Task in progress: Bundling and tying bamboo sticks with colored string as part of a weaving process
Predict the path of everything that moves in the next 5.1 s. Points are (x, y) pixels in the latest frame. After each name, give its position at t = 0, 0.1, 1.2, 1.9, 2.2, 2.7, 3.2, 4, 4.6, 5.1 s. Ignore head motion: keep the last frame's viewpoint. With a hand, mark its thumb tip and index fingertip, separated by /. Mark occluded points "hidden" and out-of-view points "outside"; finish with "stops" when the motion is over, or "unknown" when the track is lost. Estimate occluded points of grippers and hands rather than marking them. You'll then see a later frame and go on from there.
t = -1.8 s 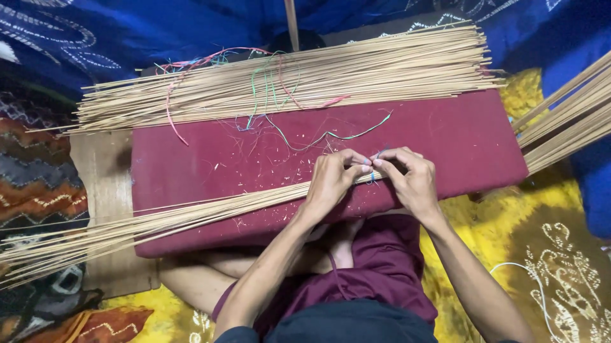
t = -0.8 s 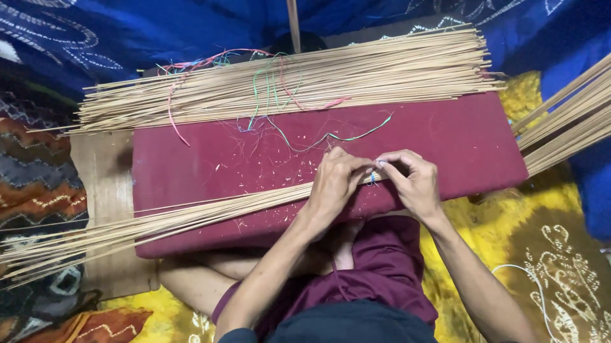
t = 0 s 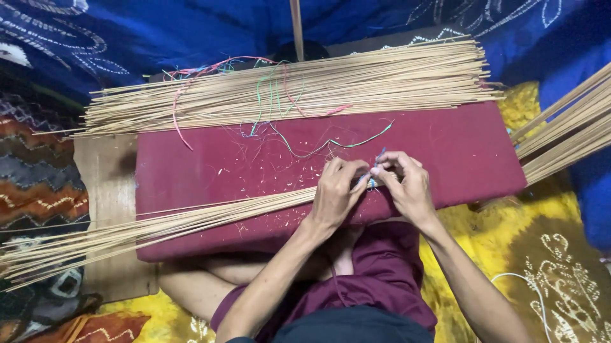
left hand: (367, 175)/(368, 166) (366, 174)/(373, 162) (368, 175)/(374, 170) (367, 174)/(368, 171) (365, 175)/(367, 170) (367, 174)/(371, 167) (366, 171)/(366, 159) (366, 169)/(365, 168) (365, 172)/(363, 171) (369, 176)/(362, 177)
right hand: (375, 171)/(379, 165) (373, 172)/(382, 159) (374, 176)/(385, 167) (373, 174)/(371, 170) (371, 177)/(370, 166) (374, 174)/(375, 161) (372, 173)/(373, 166) (371, 172)/(372, 168) (375, 173)/(373, 176) (372, 171)/(370, 178)

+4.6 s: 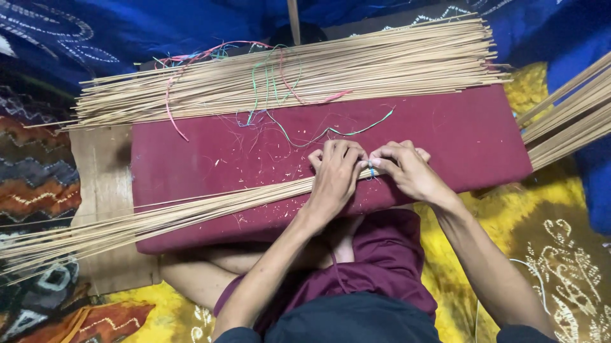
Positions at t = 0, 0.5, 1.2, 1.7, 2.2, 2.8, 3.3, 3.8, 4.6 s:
left hand: (365, 161)/(364, 160) (369, 165)/(362, 166) (364, 162)/(361, 167) (360, 176)/(355, 175) (360, 179)/(351, 179) (363, 181)/(356, 172) (360, 174)/(359, 173) stops
right hand: (376, 162)/(374, 165) (373, 160)/(371, 168) (371, 163)/(370, 161) (378, 165)/(377, 155) (377, 163)/(376, 156) (390, 158)/(388, 151) (376, 166)/(377, 163) (374, 169)/(371, 162) (383, 156)/(378, 147)

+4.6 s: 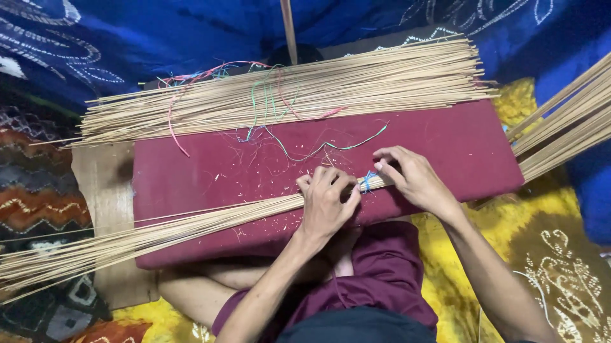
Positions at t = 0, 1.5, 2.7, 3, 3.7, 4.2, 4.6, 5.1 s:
slim bundle of bamboo sticks: (191, 225) (195, 224) (221, 216) (267, 201) (329, 179) (306, 182) (320, 176) (271, 199)
short blue string: (368, 180) (368, 179) (428, 166) (444, 163) (524, 147) (485, 146) (506, 152) (450, 155)
left hand: (357, 186)/(356, 186) (318, 206)/(313, 183) (328, 201)/(293, 195) (278, 197)/(253, 199) (141, 200)/(138, 231) (300, 198)/(271, 159) (201, 205)/(188, 179) (291, 193)/(293, 189)
right hand: (381, 168)/(376, 158) (396, 172)/(392, 159) (361, 209)/(353, 155) (382, 172)/(398, 173) (464, 160)/(462, 143) (426, 163)/(432, 154) (447, 166)/(445, 150) (376, 182)/(383, 166)

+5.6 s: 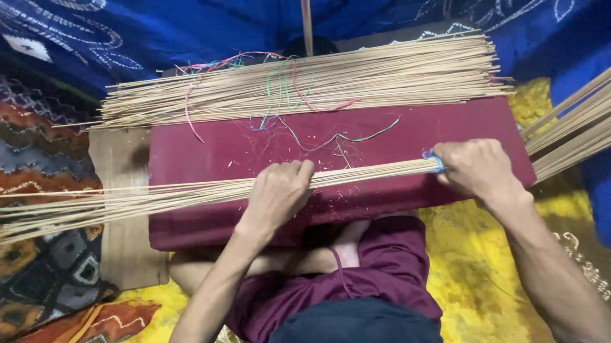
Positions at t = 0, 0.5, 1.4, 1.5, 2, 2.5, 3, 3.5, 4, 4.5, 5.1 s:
slim bundle of bamboo sticks: (253, 188) (295, 179) (300, 170) (293, 159) (252, 172) (263, 154) (255, 154) (278, 156) (364, 72) (541, 64) outside
short blue string: (436, 163) (468, 167) (481, 169) (485, 173) (452, 176) (473, 183) (468, 183) hidden hidden hidden hidden
left hand: (296, 172)/(299, 173) (258, 186)/(249, 176) (211, 168)/(207, 164) (173, 178)/(120, 141) (371, 178)/(361, 154) (397, 176)/(388, 160) (386, 170)/(383, 161) (416, 172)/(407, 157) (501, 183)/(511, 164) (537, 166)/(549, 147) (606, 154)/outside
right hand: (451, 161)/(454, 162) (481, 170)/(481, 163) (488, 176)/(493, 166) (492, 177)/(493, 166) (457, 180)/(448, 168) (462, 195)/(464, 184) (449, 204)/(449, 175) (426, 187)/(428, 173) (487, 193)/(489, 188) (514, 186)/(520, 190) (571, 183)/(576, 191)

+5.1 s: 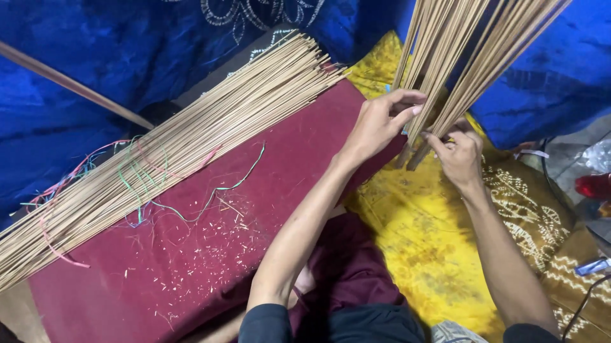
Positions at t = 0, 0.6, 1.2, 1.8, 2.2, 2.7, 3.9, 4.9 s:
slim bundle of bamboo sticks: (496, 57) (461, 41) (319, 158) stops
long green string: (197, 217) (197, 217) (197, 217) (197, 217) (197, 217) (168, 220) (161, 198) (28, 174)
long pink string: (59, 186) (59, 186) (59, 186) (59, 186) (59, 186) (59, 186) (44, 221) (52, 213)
left hand: (418, 111)/(422, 97) (387, 96)/(391, 88) (363, 108)/(360, 98) (197, 186)/(197, 184) (135, 234)/(127, 226) (127, 217)/(123, 217) (55, 238)/(48, 235) (65, 227)/(44, 201)
right hand: (428, 131)/(437, 135) (432, 100)/(445, 104) (427, 98)/(426, 96) (277, 138)/(272, 130) (197, 190)/(195, 180) (166, 201)/(169, 196) (112, 185)/(106, 187) (77, 182)/(27, 172)

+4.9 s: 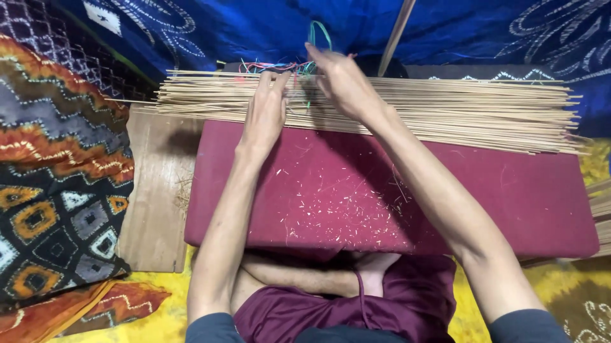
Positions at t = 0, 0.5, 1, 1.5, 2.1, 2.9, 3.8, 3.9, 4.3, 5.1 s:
long green string: (317, 48) (318, 78) stops
left hand: (279, 102)/(290, 73) (320, 207)/(321, 184) (333, 182)/(317, 152) (318, 187)/(296, 158) (334, 184)/(338, 167) (309, 160)/(321, 150) (283, 136)/(289, 115) (283, 138)/(290, 117) (284, 178)/(266, 157) (288, 203)/(271, 176)
right hand: (325, 78)/(308, 44) (407, 176)/(431, 155) (467, 160)/(498, 157) (430, 160)/(455, 151) (338, 183)/(339, 166) (345, 165)/(339, 144) (329, 169)/(317, 159) (325, 167)/(315, 147) (351, 175)/(344, 160) (512, 192)/(542, 190)

